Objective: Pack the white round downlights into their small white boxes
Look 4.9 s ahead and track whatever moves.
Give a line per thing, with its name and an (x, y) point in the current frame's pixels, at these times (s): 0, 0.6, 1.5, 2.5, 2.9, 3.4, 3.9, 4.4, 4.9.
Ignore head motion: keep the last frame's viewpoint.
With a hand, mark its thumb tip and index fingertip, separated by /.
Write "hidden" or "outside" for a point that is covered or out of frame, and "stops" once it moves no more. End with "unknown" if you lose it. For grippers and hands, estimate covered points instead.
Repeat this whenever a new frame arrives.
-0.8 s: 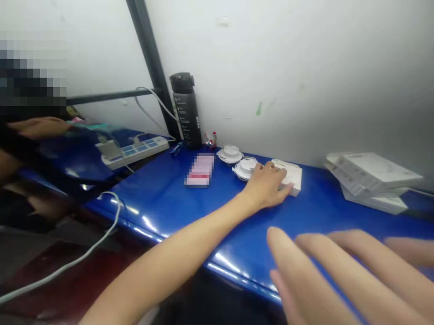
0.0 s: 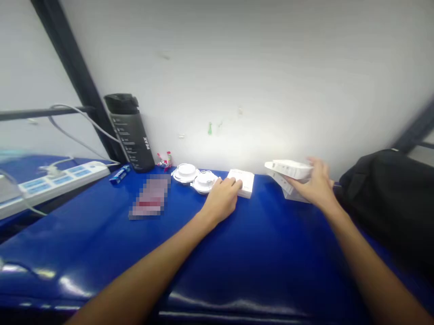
small white downlight box: (290, 169) (296, 163) (267, 176) (254, 168) stops
small white downlight box: (285, 184) (285, 184) (285, 184) (285, 184) (285, 184) (285, 184) (284, 176) (289, 169) (272, 175)
white round downlight: (204, 181) (204, 181) (204, 181) (211, 174) (233, 181) (237, 187) (241, 187) (244, 177) (256, 176)
left hand: (234, 193)/(242, 189) (251, 193)/(252, 189) (256, 193)/(258, 196) (218, 175)/(215, 168) (225, 169)/(232, 169) (230, 170)/(241, 173) (233, 168)/(245, 174) (250, 188)/(245, 165) (262, 202)/(249, 165)
right hand: (283, 177)/(305, 159) (289, 167)/(305, 158) (259, 186)/(276, 169) (257, 190)/(258, 177) (253, 192)/(252, 176) (256, 189)/(253, 191) (275, 176)/(277, 171) (279, 181)/(294, 155) (263, 190)/(271, 160)

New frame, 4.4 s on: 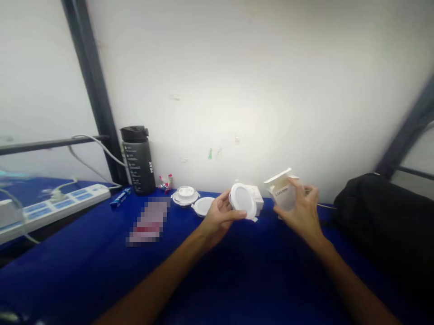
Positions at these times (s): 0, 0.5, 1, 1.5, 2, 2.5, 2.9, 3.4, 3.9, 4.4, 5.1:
small white downlight box: (285, 192) (269, 199) (263, 203) (267, 202) (261, 201) (262, 202) (258, 203) (254, 204) (254, 204) (255, 208) (284, 191)
white round downlight: (243, 201) (253, 202) (247, 198) (259, 211) (255, 203) (257, 204) (256, 204) (254, 205) hidden hidden hidden
white round downlight: (203, 207) (203, 207) (203, 207) (203, 207) (203, 207) (203, 207) (203, 207) (203, 207) (203, 207) (203, 207) (214, 207)
left hand: (248, 212)/(243, 189) (260, 227)/(246, 192) (250, 217)/(245, 192) (249, 221)/(266, 208) (248, 219)/(251, 192) (249, 216)/(257, 193) (252, 219)/(257, 192) (253, 220)/(259, 200) (238, 207)/(240, 187) (246, 211)/(249, 200) (218, 202)/(221, 188)
right hand: (277, 204)/(288, 179) (262, 213)/(267, 185) (262, 216)/(264, 188) (263, 212)/(268, 187) (262, 213)/(266, 187) (261, 214)/(266, 187) (257, 216)/(268, 187) (255, 216)/(266, 187) (253, 218)/(265, 188) (252, 220)/(265, 192) (270, 200)/(287, 192)

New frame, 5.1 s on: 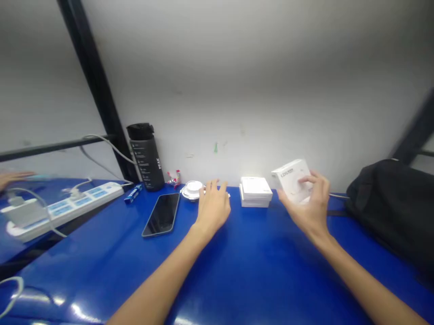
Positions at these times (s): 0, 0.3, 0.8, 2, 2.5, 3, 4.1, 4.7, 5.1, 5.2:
small white downlight box: (295, 181) (269, 193) (246, 218) (223, 190) stops
small white downlight box: (313, 205) (313, 205) (313, 205) (313, 205) (302, 198) (294, 195) (292, 187) (285, 195) stops
white round downlight: (224, 199) (226, 199) (216, 181) (215, 179) (240, 184) (251, 189) (259, 193) (255, 190) (254, 190) (260, 196)
left hand: (227, 194)/(229, 181) (227, 203)/(223, 185) (218, 177)/(218, 172) (215, 173)/(208, 171) (235, 181)/(226, 183) (246, 189)/(233, 185) (256, 196)/(254, 190) (252, 191)/(245, 187) (254, 193)/(248, 189) (257, 196)/(252, 192)
right hand: (280, 190)/(298, 182) (263, 201)/(271, 191) (248, 233)/(246, 214) (279, 196)/(279, 192) (289, 194)/(305, 192) (283, 199)/(296, 184) (275, 200)/(284, 174) (271, 206)/(271, 178) stops

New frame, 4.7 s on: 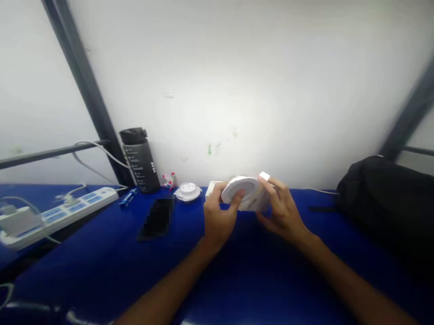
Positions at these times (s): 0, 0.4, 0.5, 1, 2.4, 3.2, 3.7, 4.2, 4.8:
small white downlight box: (258, 195) (259, 193) (259, 193) (257, 196) (254, 202) (251, 203) (247, 203) (239, 208) (230, 223)
white round downlight: (241, 190) (241, 191) (248, 196) (257, 197) (255, 201) (254, 203) hidden hidden (242, 217)
left hand: (242, 191)/(235, 188) (244, 193)/(238, 190) (248, 196)/(243, 193) (174, 200)/(164, 189) (158, 224)/(131, 215) (164, 207)/(152, 198) (241, 201)/(246, 194) (246, 217)/(249, 194) (244, 238)/(242, 193)
right hand: (263, 205)/(260, 178) (262, 205)/(263, 176) (262, 204)/(262, 177) (253, 210)/(268, 175) (248, 216)/(264, 178) (249, 215)/(266, 176) (253, 214)/(260, 184) (250, 219)/(261, 183) (244, 237)/(246, 197)

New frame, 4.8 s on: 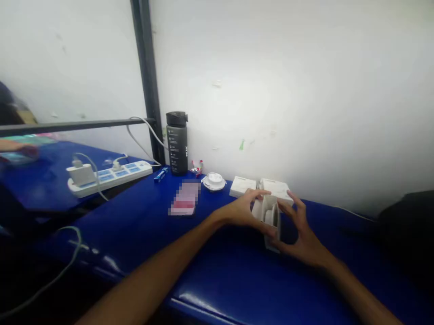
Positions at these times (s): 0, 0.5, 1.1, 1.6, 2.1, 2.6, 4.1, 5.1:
small white downlight box: (275, 189) (275, 189) (287, 192) (290, 195) (300, 192) stops
small white downlight box: (270, 221) (276, 224) (280, 223) (277, 224) (275, 220) (278, 215) (293, 207) (320, 209)
white round downlight: (271, 218) (276, 219) (282, 219) (279, 217) (276, 214) (280, 213) hidden hidden
left hand: (274, 240)/(272, 194) (287, 241)/(278, 198) (284, 249)/(279, 193) (279, 223)/(276, 195) (267, 202)/(261, 176) (275, 198)/(252, 167) (288, 206)/(276, 186) (261, 204)/(260, 199)
right hand: (271, 238)/(278, 199) (291, 203)/(285, 194) (285, 205)/(293, 196) (288, 206)/(286, 194) (269, 232)/(278, 197) (269, 232)/(281, 201) (287, 223)/(306, 194) (312, 204)/(316, 195)

